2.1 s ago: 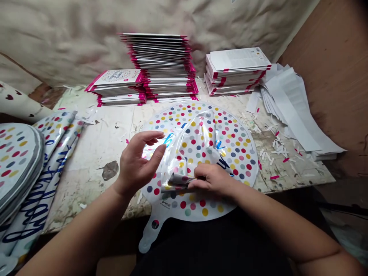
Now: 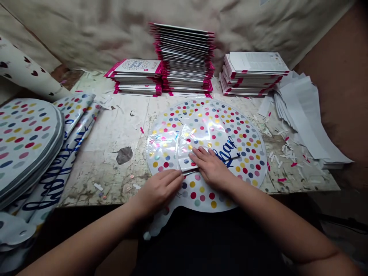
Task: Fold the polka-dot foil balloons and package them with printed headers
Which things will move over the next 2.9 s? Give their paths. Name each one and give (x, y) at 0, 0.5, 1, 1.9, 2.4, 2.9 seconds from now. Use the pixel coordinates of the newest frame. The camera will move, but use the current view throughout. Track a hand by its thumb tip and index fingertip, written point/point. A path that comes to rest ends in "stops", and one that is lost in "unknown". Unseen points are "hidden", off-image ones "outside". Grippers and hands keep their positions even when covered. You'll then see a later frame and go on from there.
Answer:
polka-dot happy birthday foil balloon: (204, 146) (198, 155) (199, 150) (201, 155) (215, 172) (212, 147)
left hand: (181, 185)/(187, 177) (213, 166)/(215, 165) (200, 150)/(207, 139) (206, 170)/(204, 152) (203, 176)/(215, 173) (202, 152)/(196, 147)
right hand: (200, 166)/(190, 154) (217, 170)/(209, 168) (235, 152)/(236, 162) (227, 173)/(216, 167) (232, 178)/(218, 175) (220, 142)/(224, 152)

